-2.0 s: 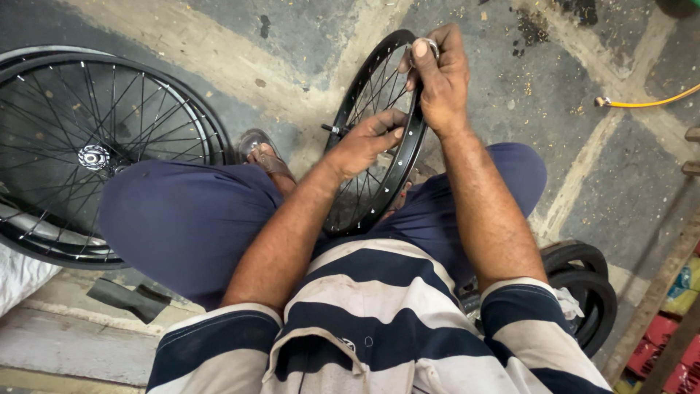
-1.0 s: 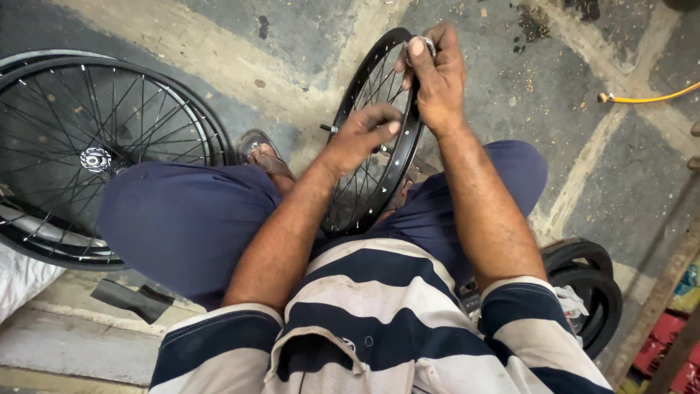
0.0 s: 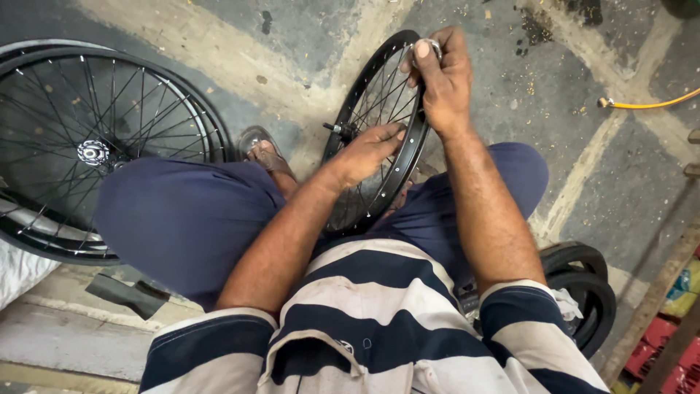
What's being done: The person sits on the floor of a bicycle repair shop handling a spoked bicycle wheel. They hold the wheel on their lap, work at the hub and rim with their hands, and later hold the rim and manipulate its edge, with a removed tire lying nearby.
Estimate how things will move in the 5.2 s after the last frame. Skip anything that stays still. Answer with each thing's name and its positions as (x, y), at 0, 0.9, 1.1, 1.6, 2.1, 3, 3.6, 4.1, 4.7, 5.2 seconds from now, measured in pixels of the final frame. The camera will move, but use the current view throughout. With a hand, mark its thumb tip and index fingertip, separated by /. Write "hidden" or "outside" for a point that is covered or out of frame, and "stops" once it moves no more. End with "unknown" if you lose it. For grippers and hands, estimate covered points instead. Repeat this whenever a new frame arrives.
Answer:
small black spoked bicycle wheel: (375, 131) (375, 130) (374, 130) (375, 131) (376, 130) (335, 127) (356, 121) (345, 127) stops
round metal spoke wrench: (431, 49) (430, 47) (430, 47) (428, 47) (431, 44) (327, 125) (372, 113) (354, 128) (349, 129) (348, 128)
left hand: (404, 137)/(416, 138) (402, 140)/(414, 134) (399, 139)/(411, 134) (400, 139)/(411, 141) (401, 137)/(413, 128) (313, 133)/(291, 108) (368, 162)/(340, 109) (322, 131)/(315, 118) (316, 126)/(310, 118) (313, 124)/(308, 118)
right hand: (423, 42)/(427, 49) (421, 43)/(426, 48) (420, 43)/(425, 48) (420, 41)/(425, 48) (423, 39)/(426, 45) (325, 137)/(331, 121) (364, 129)/(374, 118) (351, 144)/(355, 129) stops

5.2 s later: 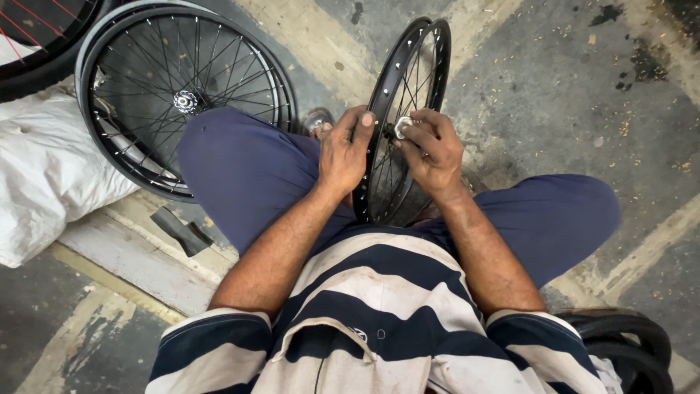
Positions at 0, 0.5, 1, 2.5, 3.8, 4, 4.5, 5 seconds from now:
small black spoked bicycle wheel: (401, 125) (404, 122) (411, 123) (406, 119) (412, 117) (413, 115) (412, 116) (419, 117)
round metal spoke wrench: (404, 127) (404, 136) (422, 152) (417, 122) hidden hidden hidden hidden
left hand: (370, 116)/(368, 110) (401, 153)/(381, 112) (414, 163)/(375, 110) (395, 165)/(382, 114) (406, 167)/(367, 114) (408, 166)/(367, 116) (409, 166)/(368, 110) (411, 168)/(374, 113)
right hand: (400, 141)/(406, 128) (408, 146)/(409, 136) (422, 139)/(424, 139) (423, 130)/(427, 121) (416, 133)/(422, 126) (411, 141)/(410, 111) (418, 136)/(425, 123) (420, 136)/(422, 114)

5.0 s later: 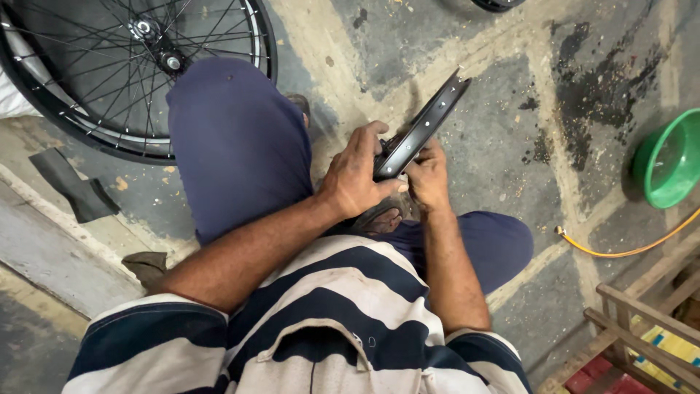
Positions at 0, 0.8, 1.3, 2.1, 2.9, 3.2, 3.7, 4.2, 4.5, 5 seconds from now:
left hand: (400, 186)/(384, 127) (396, 185)/(384, 128) (412, 172)/(402, 115) (388, 185)/(400, 127) (392, 194)/(383, 118) (393, 196)/(385, 129) (394, 196)/(384, 132) (395, 198)/(387, 135) stops
right hand: (400, 158)/(406, 139) (395, 162)/(403, 138) (406, 165)/(411, 156) (411, 164)/(418, 154) (392, 165)/(395, 140) (394, 155)/(403, 139) (404, 165)/(405, 142) (400, 158)/(412, 146) (408, 157)/(410, 155) (395, 161)/(400, 148)

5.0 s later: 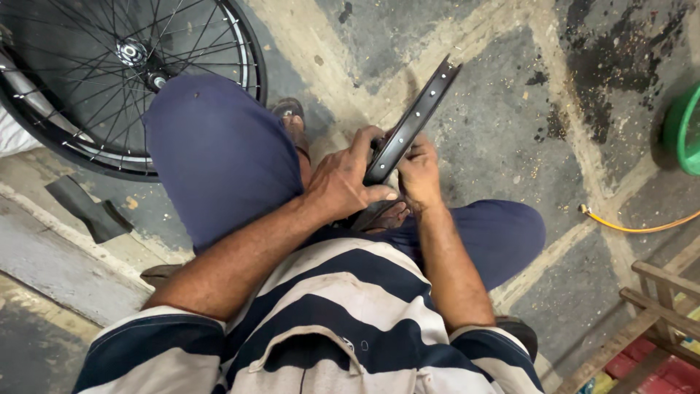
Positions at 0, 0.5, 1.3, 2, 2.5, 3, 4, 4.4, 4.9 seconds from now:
left hand: (391, 194)/(378, 130) (391, 192)/(377, 129) (391, 193)/(380, 129) (392, 194)/(381, 133) (405, 171)/(388, 107) (387, 175)/(392, 122) (393, 179)/(379, 131) stops
right hand: (391, 154)/(395, 140) (392, 162)/(397, 136) (389, 150)/(390, 135) (402, 160)/(396, 132) (409, 150)/(408, 145) (402, 143)/(408, 134) (390, 151)/(396, 129) (400, 155)/(406, 130) (399, 143)/(415, 142)

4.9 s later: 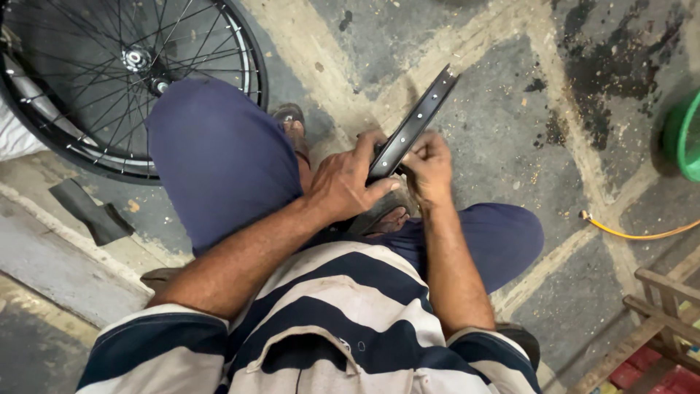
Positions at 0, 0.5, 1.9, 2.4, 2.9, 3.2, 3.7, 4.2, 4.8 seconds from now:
small black spoked bicycle wheel: (401, 140) (401, 141) (401, 142) (390, 151) (398, 146) stops
left hand: (392, 183)/(378, 134) (395, 185)/(372, 144) (395, 185)/(374, 143) (417, 122)/(420, 74) (392, 180)/(394, 139) (390, 183)/(391, 142) (390, 186)/(371, 131) (394, 188)/(372, 144) (395, 192)/(372, 158)
right hand: (397, 147)/(412, 146) (391, 157)/(398, 128) (389, 157)/(395, 129) (409, 134)/(406, 126) (410, 153)/(406, 145) (401, 143)/(392, 141) (389, 168)/(392, 139) (404, 154)/(404, 147) (394, 170)/(396, 148)

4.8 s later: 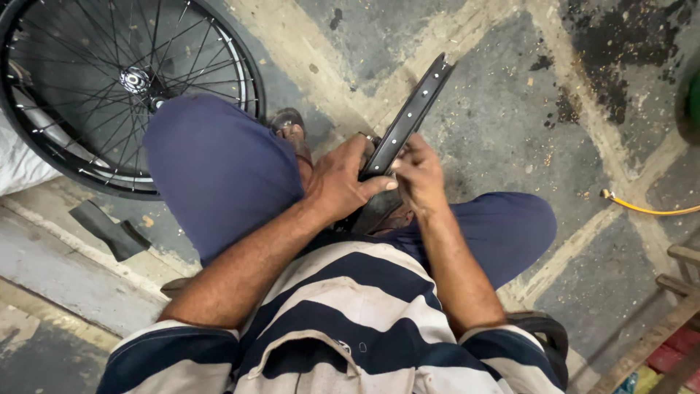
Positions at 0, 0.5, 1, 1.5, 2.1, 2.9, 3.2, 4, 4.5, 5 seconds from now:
round metal spoke wrench: hidden hidden hidden hidden hidden hidden hidden hidden (408, 128) (396, 154)
left hand: (394, 186)/(369, 154) (393, 184)/(370, 155) (397, 186)/(371, 156) (397, 186)/(371, 158) (397, 189)/(374, 161) (396, 189)/(374, 160) (395, 186)/(372, 157) (395, 185)/(374, 152) (393, 156)/(395, 115) (390, 178)/(394, 135)
right hand: (394, 164)/(394, 142) (398, 150)/(404, 148) (396, 155)/(409, 155) (402, 143)/(415, 142) (396, 165)/(383, 146) (404, 161)/(395, 141) (397, 168)/(403, 142) (392, 160)/(396, 134) (411, 144)/(416, 136) (392, 147)/(399, 136)

